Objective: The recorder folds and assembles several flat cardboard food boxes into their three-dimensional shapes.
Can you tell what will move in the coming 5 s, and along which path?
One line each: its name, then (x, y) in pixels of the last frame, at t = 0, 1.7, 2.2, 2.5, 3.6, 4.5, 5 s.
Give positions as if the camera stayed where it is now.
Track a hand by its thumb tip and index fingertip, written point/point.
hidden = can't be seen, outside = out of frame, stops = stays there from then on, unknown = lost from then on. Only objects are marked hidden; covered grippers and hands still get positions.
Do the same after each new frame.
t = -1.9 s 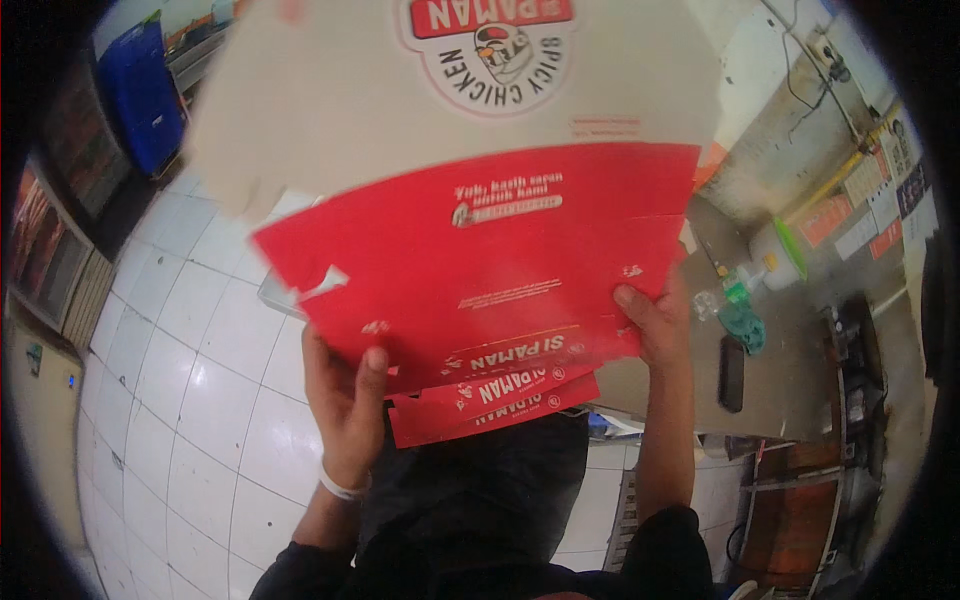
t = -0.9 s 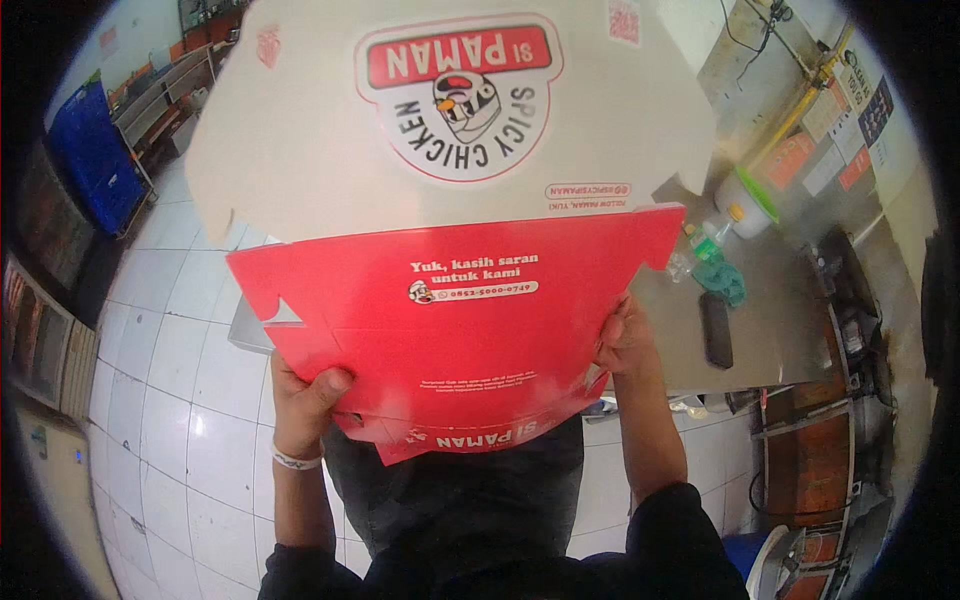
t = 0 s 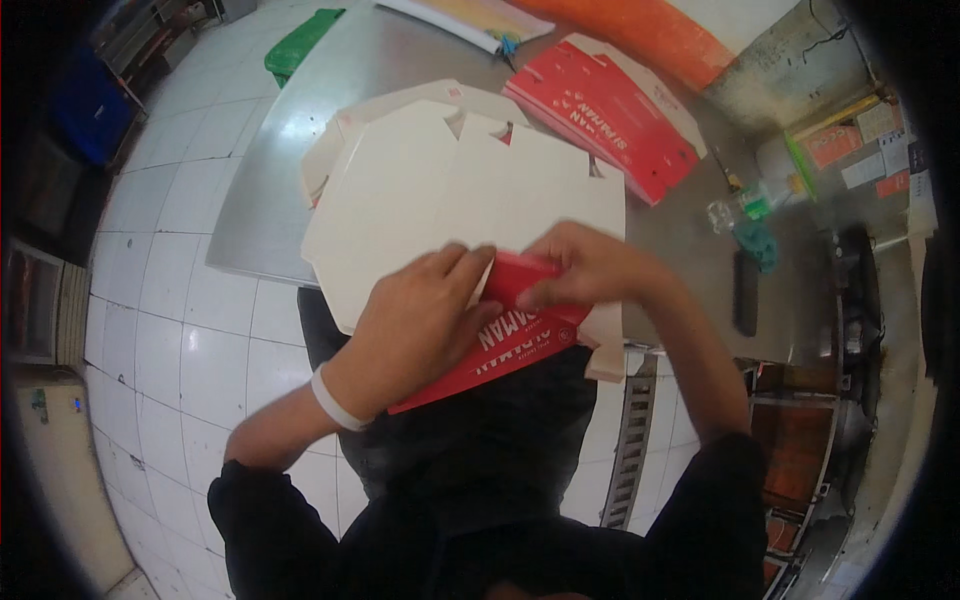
bunch of flat red and white box blanks: (465, 232) (463, 249) (485, 243) (486, 235) (521, 260) (511, 272) (513, 269)
left hand: (491, 313)/(486, 260) (503, 367)/(505, 359) (497, 365)/(504, 352) (500, 366)/(508, 357) (520, 360)/(535, 354) (549, 200)/(555, 164) (534, 185)/(536, 170)
right hand: (524, 311)/(530, 301) (537, 223)/(553, 180) (552, 181)/(548, 153) (548, 188)/(536, 167) (641, 254)/(623, 251) (606, 225)/(612, 225) (610, 220)/(613, 196)

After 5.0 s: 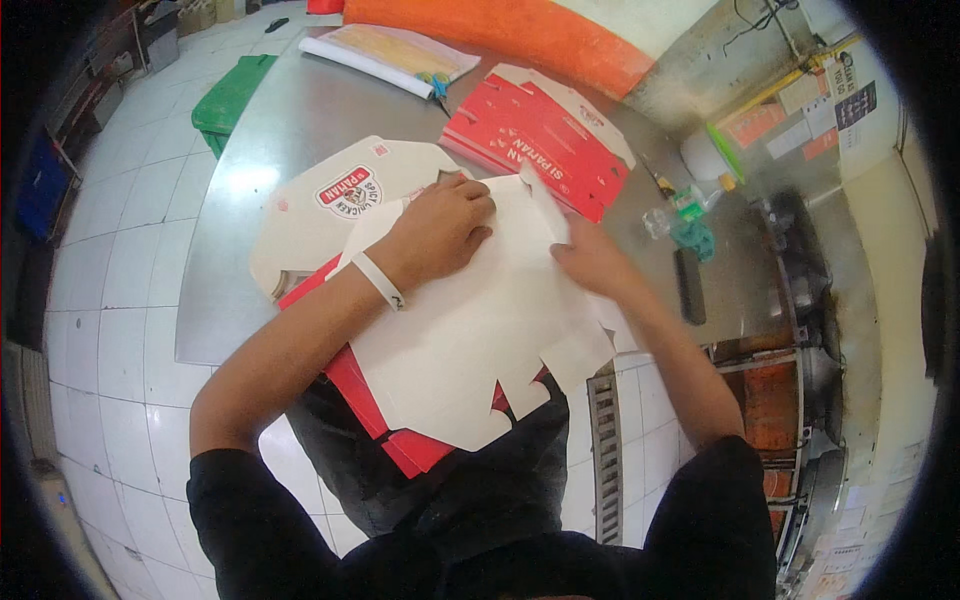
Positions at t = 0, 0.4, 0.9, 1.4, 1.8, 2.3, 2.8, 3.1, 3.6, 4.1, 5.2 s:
bunch of flat red and white box blanks: (473, 312) (489, 289) (510, 304) (558, 323) (582, 331) (582, 328) (578, 314) (575, 296) (587, 302) (644, 304) (444, 245)
left hand: (483, 229)/(484, 213) (489, 214)/(497, 182) (493, 175)/(474, 161) (483, 332)/(473, 329) (560, 391)/(551, 363) (550, 402)/(555, 399) (548, 406)/(546, 418) (559, 449)/(539, 419) (549, 471)/(549, 402) (540, 278)/(567, 265) (449, 334)/(437, 320)
right hand: (557, 248)/(556, 223) (593, 242)/(580, 216) (615, 196)/(617, 191) (546, 203)/(554, 193) (503, 272)/(505, 251) (528, 326)/(523, 257) (572, 414)/(554, 388) (541, 385)/(540, 371) (556, 400)/(560, 379) (698, 406)/(730, 398) (528, 315)/(512, 299)

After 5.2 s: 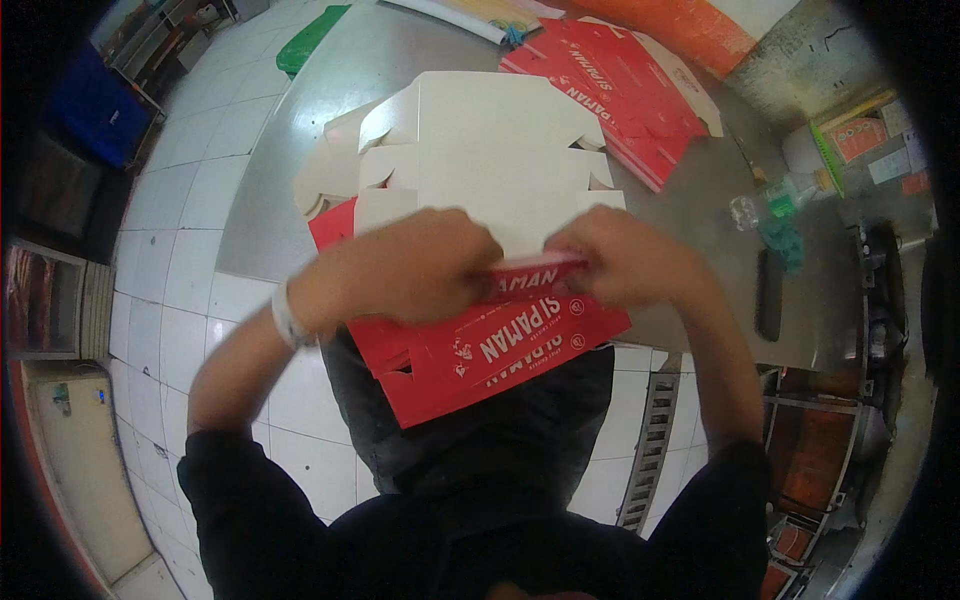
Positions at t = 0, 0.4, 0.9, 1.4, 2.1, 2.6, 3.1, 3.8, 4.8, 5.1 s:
bunch of flat red and white box blanks: (487, 187) (413, 216) (340, 213) (187, 261) (401, 302) (425, 321) hidden (685, 130) (717, 151) (717, 151)
left hand: (476, 279)/(468, 263) (491, 351)/(495, 326) (503, 347)/(499, 318) (504, 344)/(494, 281) (490, 398)/(507, 359) (478, 389)/(494, 348) (501, 361)/(529, 317) (473, 368)/(486, 311) (479, 362)/(485, 306) (480, 364)/(485, 307)
right hand: (572, 278)/(557, 257) (504, 169)/(503, 130) (465, 98)/(471, 42) (563, 227)/(515, 152) (507, 408)/(489, 326) (466, 242)/(464, 201) (766, 141)/(757, 100) (627, 218)/(638, 155) (698, 232)/(700, 184) (705, 222)/(704, 188)

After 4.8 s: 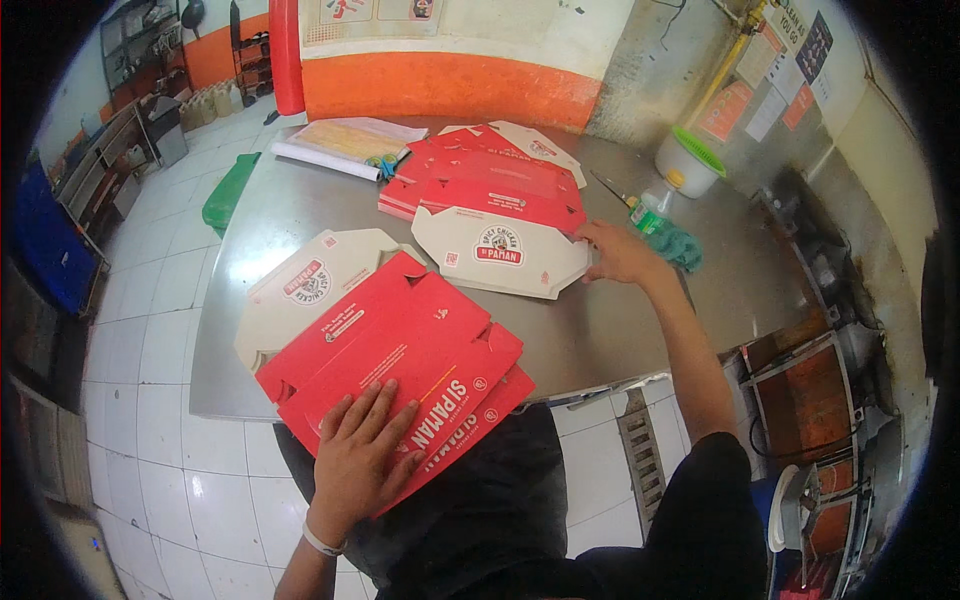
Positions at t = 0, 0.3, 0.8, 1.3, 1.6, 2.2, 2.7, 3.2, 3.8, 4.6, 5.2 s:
red and white cardboard food box: (502, 214) (503, 217) (502, 209) (526, 200) (551, 98) (449, 78) (429, 41) (433, 63) (463, 47) (432, 53) (309, 48)
left hand: (420, 453)/(411, 406) (421, 453)/(411, 407) (419, 451)/(409, 406) (419, 451)/(409, 404) (408, 445)/(403, 394) (320, 69)/(311, 51) (356, 4)/(355, 23) (351, 16)/(334, 35) (475, 86)/(428, 36) (470, 67)/(447, 63) (271, 21)/(307, 15)
right hand: (589, 279)/(578, 237) (591, 268)/(582, 239) (587, 216)/(581, 209) (596, 218)/(601, 218) (642, 97)/(645, 100) (683, 60)/(676, 48) (528, 49)/(502, 37) (510, 43)/(465, 79) (519, 40)/(485, 76) (515, 55)/(455, 75) (414, 117)/(369, 80)

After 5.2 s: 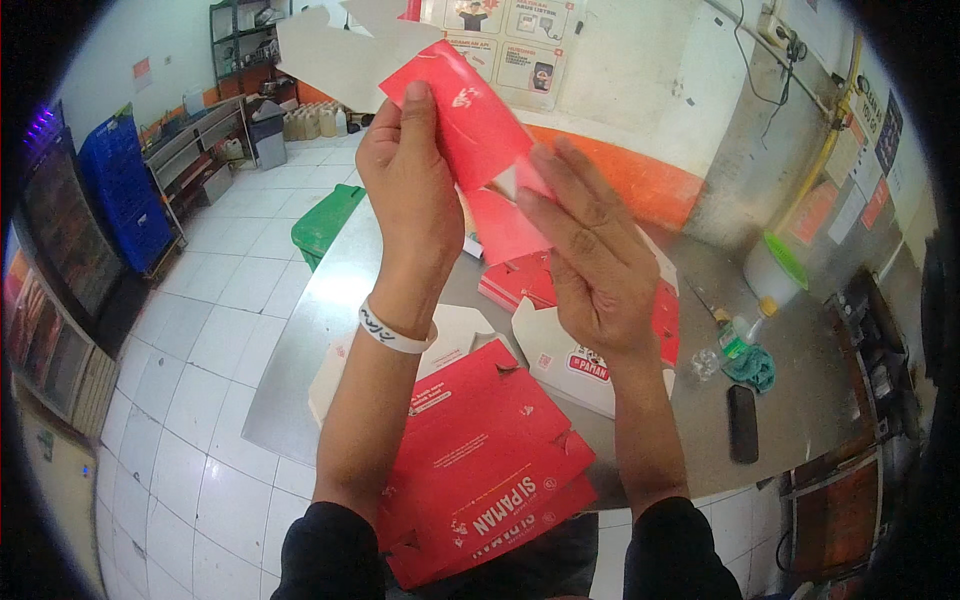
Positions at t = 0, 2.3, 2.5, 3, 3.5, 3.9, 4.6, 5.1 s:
red and white cardboard food box: (450, 127) (588, 174) (482, 208) (491, 207) (505, 165) (492, 130) (519, 196) (512, 165)
left hand: (408, 81)/(446, 82) (615, 244)/(614, 230) (492, 242)/(481, 218) (500, 199)/(489, 186) (492, 111)/(520, 116) (551, 178)/(553, 149) (570, 177)/(586, 173) (499, 109)/(522, 116)
right hand: (552, 234)/(517, 188) (665, 194)/(675, 178) (577, 200)/(593, 163) (563, 188)/(577, 159) (551, 207)/(597, 130) (601, 186)/(594, 173) (582, 186)/(579, 154) (587, 185)/(622, 140)

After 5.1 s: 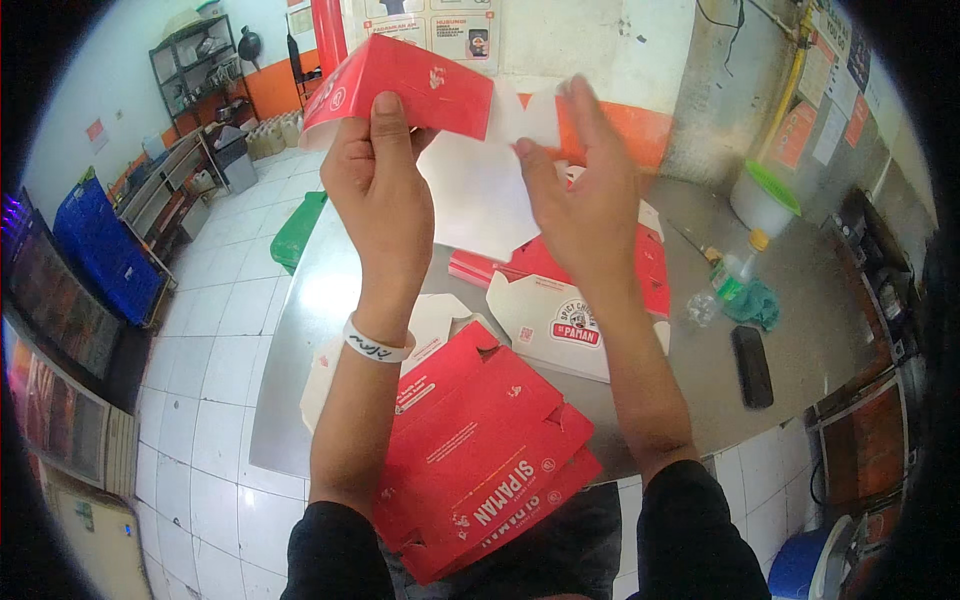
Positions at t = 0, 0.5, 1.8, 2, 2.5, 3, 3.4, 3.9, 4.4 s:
red and white cardboard food box: (450, 142) (407, 161) (477, 91) (509, 105) (647, 148) (817, 361) (810, 352) (811, 363) (811, 363)
left hand: (393, 92)/(429, 92) (479, 115)/(474, 129) (429, 162)/(351, 48) (449, 157)/(377, 59) (411, 173)/(362, 46) (428, 230)/outside (414, 186)/outside (188, 401)/outside (341, 167)/(414, 4)
right hand: (520, 147)/(551, 89) (517, 164)/(515, 122) (552, 170)/(581, 166) (559, 170)/(576, 158) (674, 251)/(678, 226) (789, 405)/(795, 408) (784, 383)/(796, 368) (661, 360)/(653, 321) (665, 347)/(662, 325)

